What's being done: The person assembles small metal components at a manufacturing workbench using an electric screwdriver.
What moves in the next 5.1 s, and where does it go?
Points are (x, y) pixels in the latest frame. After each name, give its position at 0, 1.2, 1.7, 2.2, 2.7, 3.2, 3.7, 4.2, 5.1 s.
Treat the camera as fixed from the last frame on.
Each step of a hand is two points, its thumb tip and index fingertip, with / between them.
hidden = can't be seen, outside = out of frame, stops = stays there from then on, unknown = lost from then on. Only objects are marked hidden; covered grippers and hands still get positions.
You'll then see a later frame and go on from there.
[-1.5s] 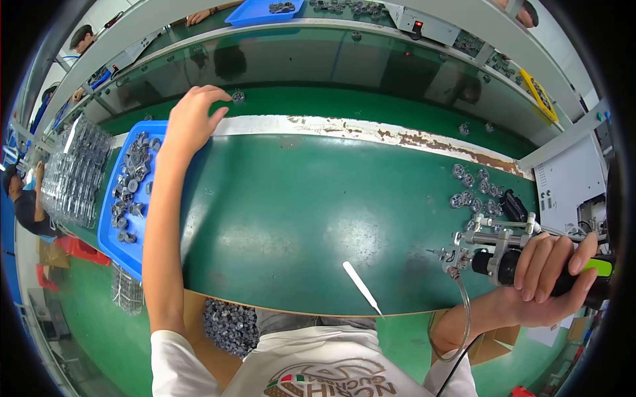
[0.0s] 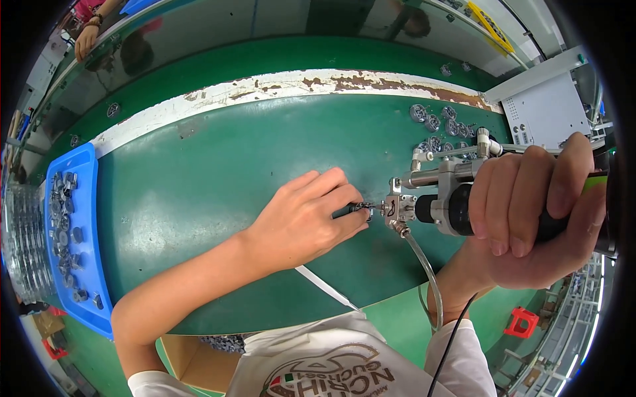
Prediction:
black and green electric screwdriver: (462, 209) (444, 223) (518, 261) (513, 248) (519, 267) (489, 238) (452, 232) (497, 241) (441, 251)
small round metal component: (365, 211) (363, 210) (352, 210) (70, 181) stops
small round metal component: (113, 110) (113, 110) (113, 110) (113, 110) (180, 73) (346, 222) (351, 221) stops
left hand: (350, 226)/(356, 217) (350, 224)/(362, 198) (341, 224)/(353, 206) (58, 215)/(43, 195) (190, 81)/(190, 76) (332, 237)/(339, 228) (336, 239)/(342, 229) (336, 237)/(343, 225) (338, 236)/(355, 210)
right hand: (597, 184)/(554, 197) (599, 194)/(549, 219) unknown

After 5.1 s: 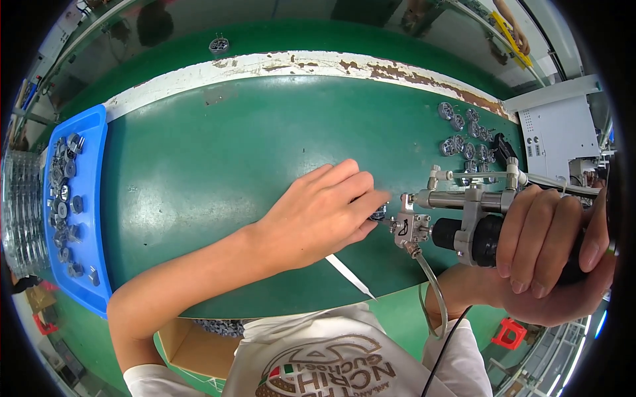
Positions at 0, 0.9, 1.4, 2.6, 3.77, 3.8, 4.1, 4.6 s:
black and green electric screwdriver: (485, 239) (488, 242) (475, 235) (544, 237) (512, 206) (525, 214) (502, 221) (491, 221)
small round metal component: (219, 46) (219, 46) (219, 46) (345, 59) (382, 199) stops
left hand: (363, 223)/(385, 197) (362, 226)/(383, 201) (361, 223)/(380, 199) (352, 75)/(352, 32) (365, 212)/(374, 199) (366, 212)/(375, 198) (368, 211)/(385, 185) (367, 212)/(390, 182)

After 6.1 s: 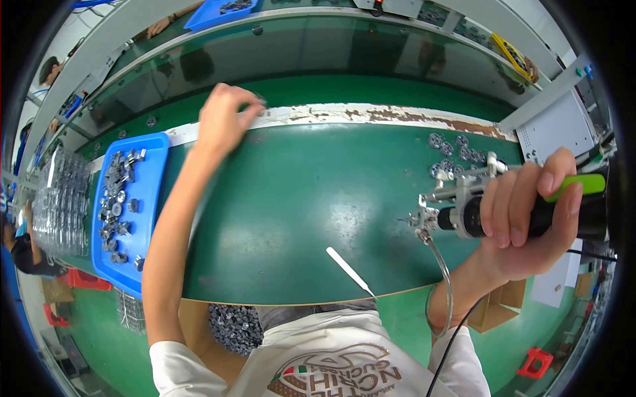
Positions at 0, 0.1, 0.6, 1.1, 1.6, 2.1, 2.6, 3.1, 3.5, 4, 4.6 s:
black and green electric screwdriver: (475, 216) (469, 212) (442, 199) (437, 199) (434, 195) (462, 223) (435, 214) (503, 235) (493, 235) (487, 225) (454, 211)
small round metal component: (259, 104) (329, 150) (375, 214) (370, 213) (372, 212) (368, 211) (366, 209) (359, 212) (138, 165) hidden hidden
small round metal component: (152, 121) (152, 121) (152, 121) (152, 121) (152, 121) (152, 121) (152, 121) (152, 121) (152, 121) (246, 94) (372, 225)
left hand: (263, 111)/(262, 107) (318, 159)/(319, 155) (369, 233)/(379, 224) (370, 234)/(378, 225) (370, 233)/(380, 223) (371, 230)/(382, 212) (371, 231)/(381, 213) (361, 224)/(370, 209) (145, 178)/(137, 156) (240, 99)/(242, 91) (363, 238)/(362, 232)
right hand: (582, 188)/(548, 190) (576, 179)/(542, 181) (546, 144)/(506, 157) (539, 140)/(503, 156) (529, 129)/(493, 154) (567, 212)/(544, 200) (542, 191)/(515, 192) unknown

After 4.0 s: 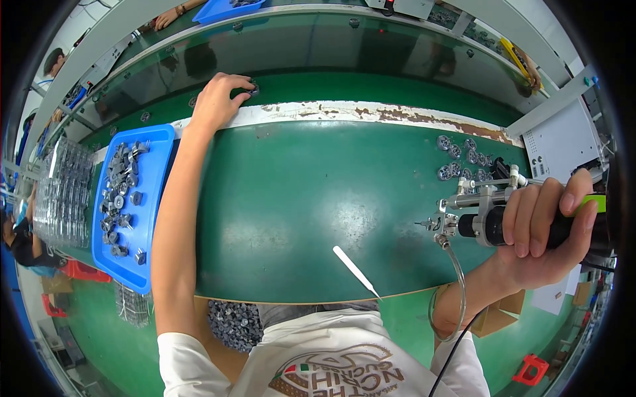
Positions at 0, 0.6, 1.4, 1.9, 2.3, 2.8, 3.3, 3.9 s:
black and green electric screwdriver: (495, 226) (463, 211) (441, 202) (469, 224) (448, 228) (443, 220) (491, 234) (487, 230)
small round metal component: (252, 89) (378, 224) (382, 225) (379, 226) (380, 227) (377, 224) (164, 175) hidden
small round metal component: (194, 101) (194, 101) (194, 101) (194, 101) (194, 101) (194, 101) (194, 101) (305, 87)
left hand: (246, 94)/(248, 86) (367, 237)/(367, 231) (373, 238)/(368, 231) (371, 235)/(376, 219) (370, 236)/(375, 220) (370, 235)/(374, 219) (165, 182)/(162, 157) (301, 92)/(303, 84)
right hand: (599, 207)/(568, 206) (575, 174)/(545, 184) (538, 148)/(511, 171) (574, 215)/(549, 207) (559, 222)/(533, 211) (574, 211)/(543, 206) (589, 217)/(565, 213) (589, 216)/(558, 220)

